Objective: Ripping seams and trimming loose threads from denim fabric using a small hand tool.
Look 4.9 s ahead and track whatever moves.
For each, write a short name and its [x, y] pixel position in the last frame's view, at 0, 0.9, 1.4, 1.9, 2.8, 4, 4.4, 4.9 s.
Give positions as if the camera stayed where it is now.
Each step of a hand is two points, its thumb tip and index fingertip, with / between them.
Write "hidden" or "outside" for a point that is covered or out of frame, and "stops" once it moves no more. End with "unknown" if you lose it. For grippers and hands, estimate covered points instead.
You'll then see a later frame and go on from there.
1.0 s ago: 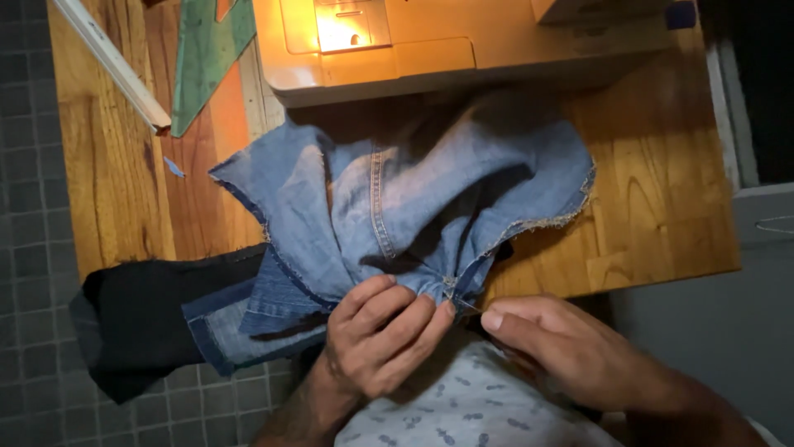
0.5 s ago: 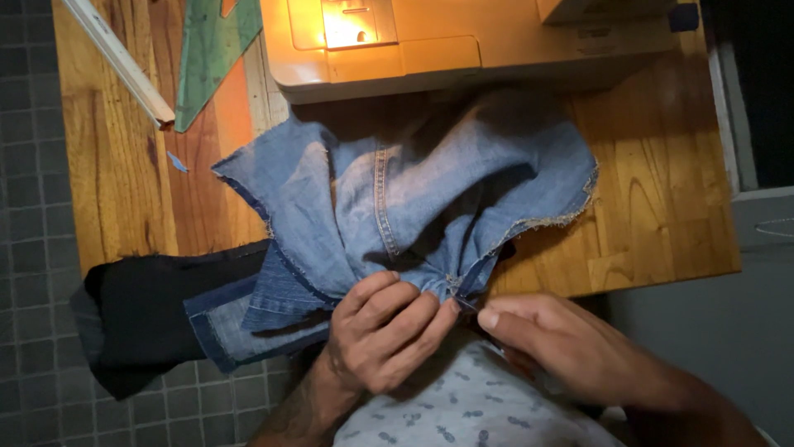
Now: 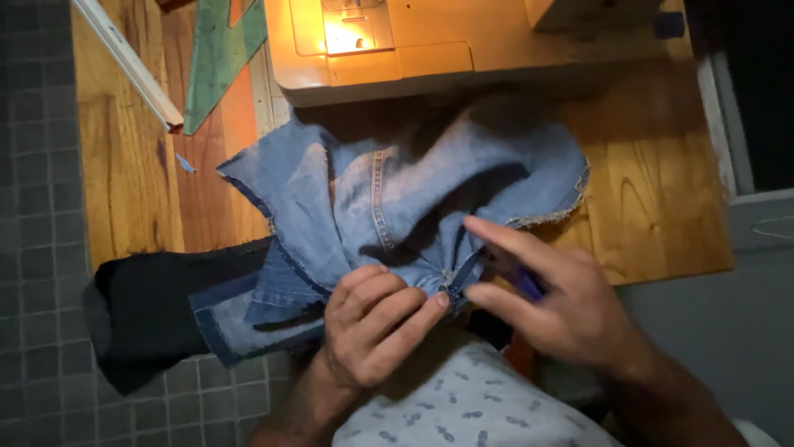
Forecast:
light blue frayed denim piece: [409, 199] [409, 197] [412, 191] [421, 186] stops
blue-handled thread snips: [514, 274] [548, 253] [546, 234] [550, 223] [487, 270] [482, 266] [478, 271] [495, 238]
left hand: [431, 308]/[441, 297] [454, 285]/[428, 293] [440, 268]/[460, 259] [439, 277]/[435, 272] [431, 282]/[443, 280] stops
right hand: [481, 295]/[476, 247] [501, 243]/[510, 238] [498, 228]/[503, 235] [537, 243]/[519, 239] [494, 287]/[501, 236] [501, 259]/[504, 236] [498, 267]/[502, 241] [501, 245]/[493, 251]

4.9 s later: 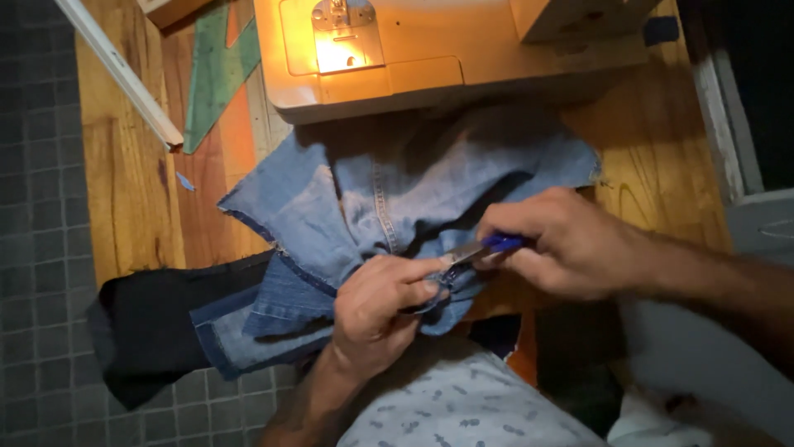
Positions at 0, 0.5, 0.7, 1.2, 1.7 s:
blue-handled thread snips: [488, 247] [479, 243] [475, 270] [473, 274] [474, 277]
left hand: [428, 294]/[433, 294] [427, 292]/[414, 297] stops
right hand: [494, 254]/[485, 260] [492, 264]/[484, 227] [483, 288]/[499, 253] [475, 280]/[517, 263] [485, 291]/[498, 250]

